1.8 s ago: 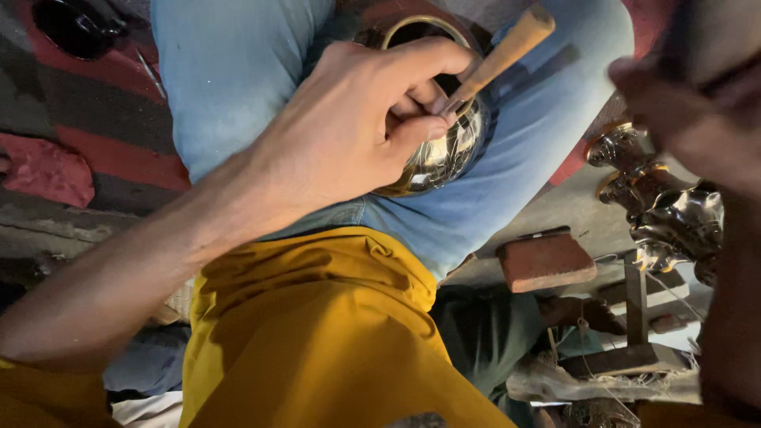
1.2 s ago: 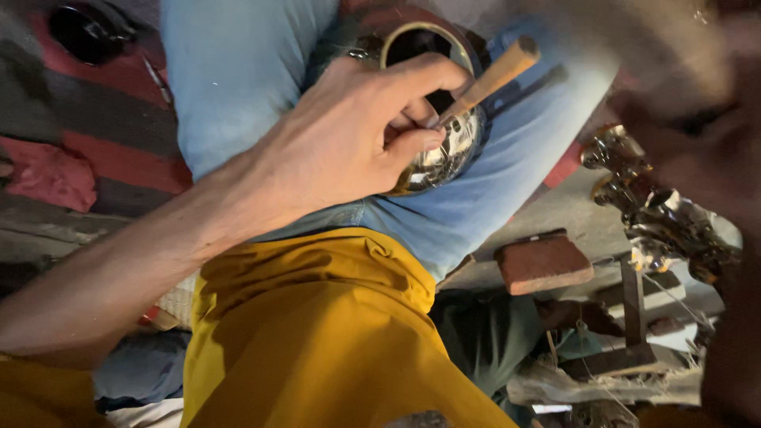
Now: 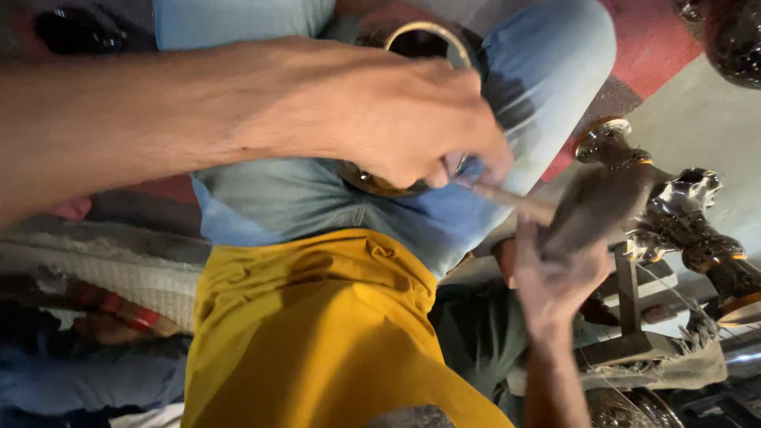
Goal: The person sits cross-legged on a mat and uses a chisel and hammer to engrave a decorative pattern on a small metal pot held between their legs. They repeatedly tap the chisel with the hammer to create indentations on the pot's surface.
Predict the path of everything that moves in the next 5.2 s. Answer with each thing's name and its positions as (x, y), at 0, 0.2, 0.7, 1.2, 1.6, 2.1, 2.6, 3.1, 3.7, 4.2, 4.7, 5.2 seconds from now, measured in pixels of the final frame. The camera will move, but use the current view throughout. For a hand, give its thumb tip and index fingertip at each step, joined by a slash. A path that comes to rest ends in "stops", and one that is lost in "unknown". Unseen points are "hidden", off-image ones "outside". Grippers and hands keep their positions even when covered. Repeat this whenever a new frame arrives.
wooden-handled chisel: (499, 196) (493, 221) (513, 113) (485, 97) (448, 98) (466, 114) (490, 152) (492, 194) (455, 241) (495, 137) (478, 135) (439, 125)
wooden bar mallet: (592, 212) (587, 269) (631, 238) (691, 110) (602, 53) (719, 86) (605, 151) (598, 211) (515, 270) (626, 264) (691, 143) (725, 97)
left hand: (451, 169)/(501, 160) (470, 167)/(524, 163) (440, 146)/(500, 116) (433, 138)/(472, 89) (424, 143)/(434, 102) (427, 157)/(445, 119) (441, 175)/(479, 145) (430, 192)/(473, 180) (480, 197)/(530, 196) (436, 169)/(485, 134) (426, 165)/(464, 127) (416, 170)/(423, 132)
right hand: (538, 228)/(591, 224) (528, 233)/(558, 241) (541, 214)/(563, 215) (623, 105)/(621, 100) (625, 88)/(621, 91) (624, 121)/(623, 123) (602, 180)/(632, 175) (542, 221)/(574, 220) (493, 233)/(504, 244) (517, 221)/(537, 225) (590, 163)/(615, 176) (608, 144)/(634, 139)

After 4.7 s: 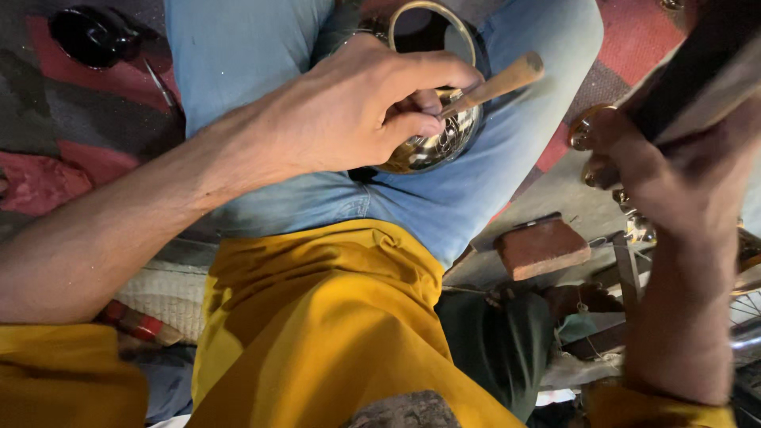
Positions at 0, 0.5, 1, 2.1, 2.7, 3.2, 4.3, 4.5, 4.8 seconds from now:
wooden-handled chisel: (487, 89) (450, 80) (450, 89) (496, 161) (470, 212) (477, 80) (428, 109) (458, 129) (481, 156)
wooden bar mallet: (690, 89) (718, 41) (731, 82) (617, 182) (512, 249) (685, 147) (566, 56) (572, 90) (705, 190)
left hand: (437, 124)/(474, 82) (428, 129)/(436, 86) (428, 135)/(434, 93) (439, 162)/(484, 146) (469, 161)/(520, 160) (434, 124)/(467, 72) (415, 145)/(425, 96) (418, 153)/(440, 114) (435, 169)/(474, 141)
right hand: (594, 120)/(619, 131) (610, 100)/(634, 94) (615, 101)/(647, 90) (554, 191)/(581, 189) (510, 209)/(524, 222) (561, 163)/(586, 155) (611, 118)/(634, 108) (593, 150)/(622, 153) (596, 172)/(612, 181)

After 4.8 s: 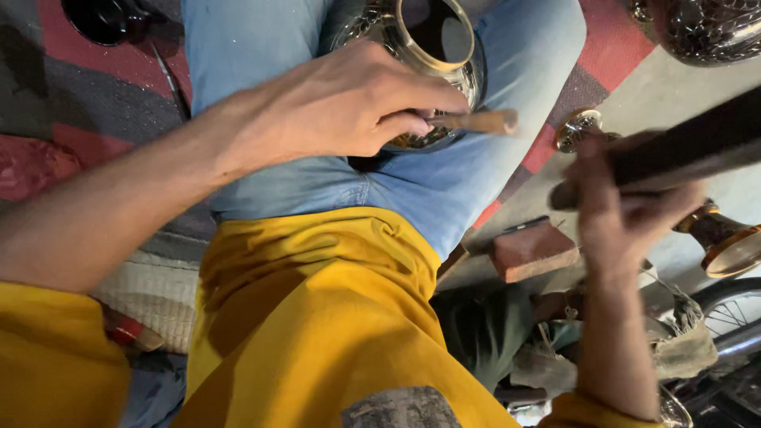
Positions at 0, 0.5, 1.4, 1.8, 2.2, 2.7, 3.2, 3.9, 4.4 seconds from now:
wooden-handled chisel: (471, 121) (468, 169) (444, 83) (402, 86) (394, 90) (408, 80) (415, 105) (334, 52) (381, 62)
wooden bar mallet: (672, 152) (529, 193) (603, 63) (532, 42) (687, 46) (543, 77) (707, 72) (554, 59) hidden
left hand: (430, 135)/(465, 107) (420, 147)/(464, 146) (410, 113)/(434, 74) (396, 118)/(391, 79) (394, 121)/(394, 79) (400, 122)/(414, 81) (394, 130)/(408, 100) (362, 103)/(349, 59) (378, 84)/(401, 60)
right hand: (576, 143)/(591, 152) (516, 187)/(539, 183) (561, 118)/(584, 110) (592, 88)/(614, 62) (576, 77)/(608, 41) (578, 129)/(627, 133) (595, 122)/(623, 118) (537, 120)/(589, 110) (507, 176)/(514, 169)

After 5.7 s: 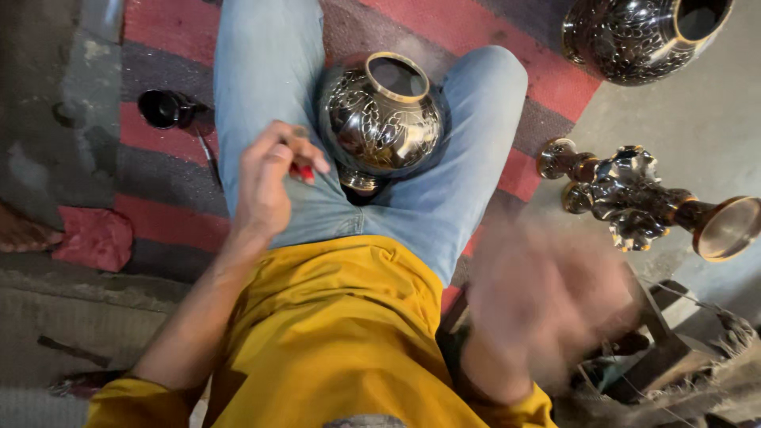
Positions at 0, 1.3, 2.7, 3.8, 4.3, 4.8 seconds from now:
wooden-handled chisel: (285, 152) (307, 63) (476, 97) (452, 70) (401, 66) (451, 76)
wooden bar mallet: hidden hidden (533, 106) (506, 82) (561, 69) (564, 90)
left hand: (282, 142)/(304, 151) (326, 99)/(309, 55) (432, 109)/(460, 96) (423, 96)/(439, 71) (407, 101)/(399, 74) (423, 106)/(438, 78)
right hand: (540, 235)/(564, 222) (391, 98)/(405, 113) (508, 135)/(518, 138) (519, 116)/(527, 105) (522, 110)/(520, 108) (521, 128)/(519, 132)

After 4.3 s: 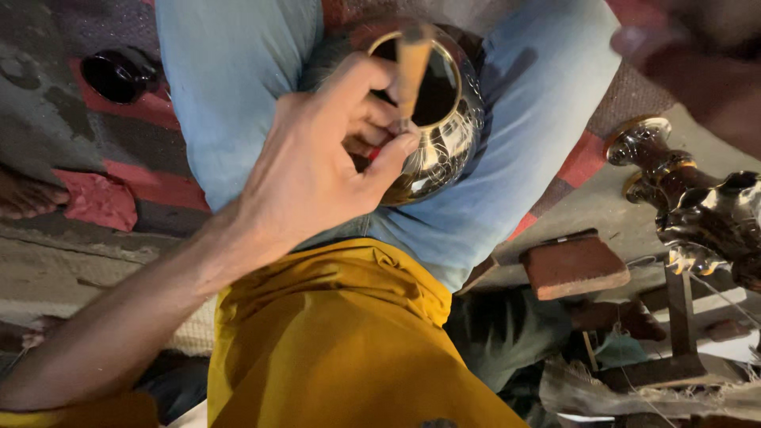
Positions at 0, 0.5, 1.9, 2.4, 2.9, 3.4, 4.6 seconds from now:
wooden-handled chisel: (410, 78) (499, 100) (499, 198) (497, 129) (445, 94) (399, 94) (503, 144)
wooden bar mallet: (719, 24) (707, 54) (589, 237) (624, 108) (668, 43) (646, 26) (606, 112)
left hand: (415, 141)/(404, 96) (443, 144)/(474, 101) (437, 183)/(490, 180) (433, 154)/(475, 121) (415, 147)/(417, 105) (398, 149)/(386, 109) (436, 160)/(482, 132)
right hand: (620, 88)/(617, 80) (609, 109)/(603, 108) (532, 217)/(552, 218) (593, 159)/(621, 140) (620, 96)/(629, 109) (624, 96)/(630, 109) (595, 174)/(620, 165)

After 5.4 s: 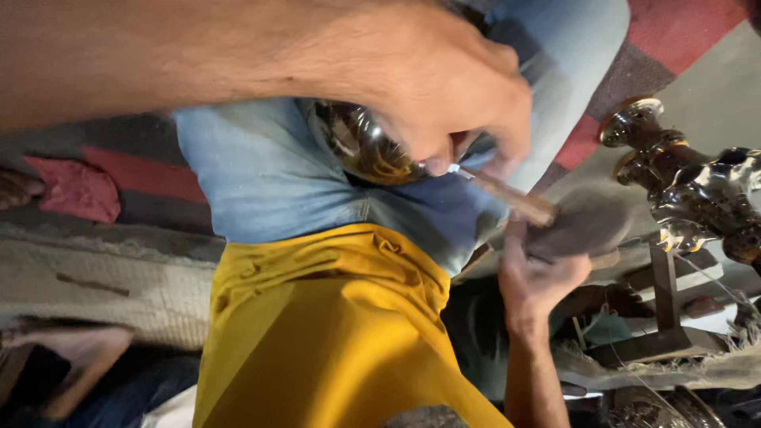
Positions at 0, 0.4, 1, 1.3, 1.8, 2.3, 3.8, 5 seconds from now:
wooden-handled chisel: (502, 193) (510, 172) (479, 108) (481, 113) (476, 122) (468, 140) (449, 51) (491, 47)
wooden bar mallet: (578, 226) (617, 185) (617, 76) (718, 105) (716, 124) (593, 114) (691, 199) (621, 14)
left hand: (468, 164)/(511, 153) (447, 157)/(492, 139) (426, 146)/(450, 107) (427, 151)/(455, 111) (424, 164)/(440, 124) (417, 168)/(440, 130) (432, 118)/(441, 46) (447, 105)/(466, 55)
right hand: (528, 220)/(544, 222) (546, 196)/(579, 194) (633, 133)/(642, 145) (617, 147)/(633, 160) (614, 147)/(626, 159) (598, 160)/(637, 159) (580, 180)/(619, 170) (621, 81)/(637, 78)

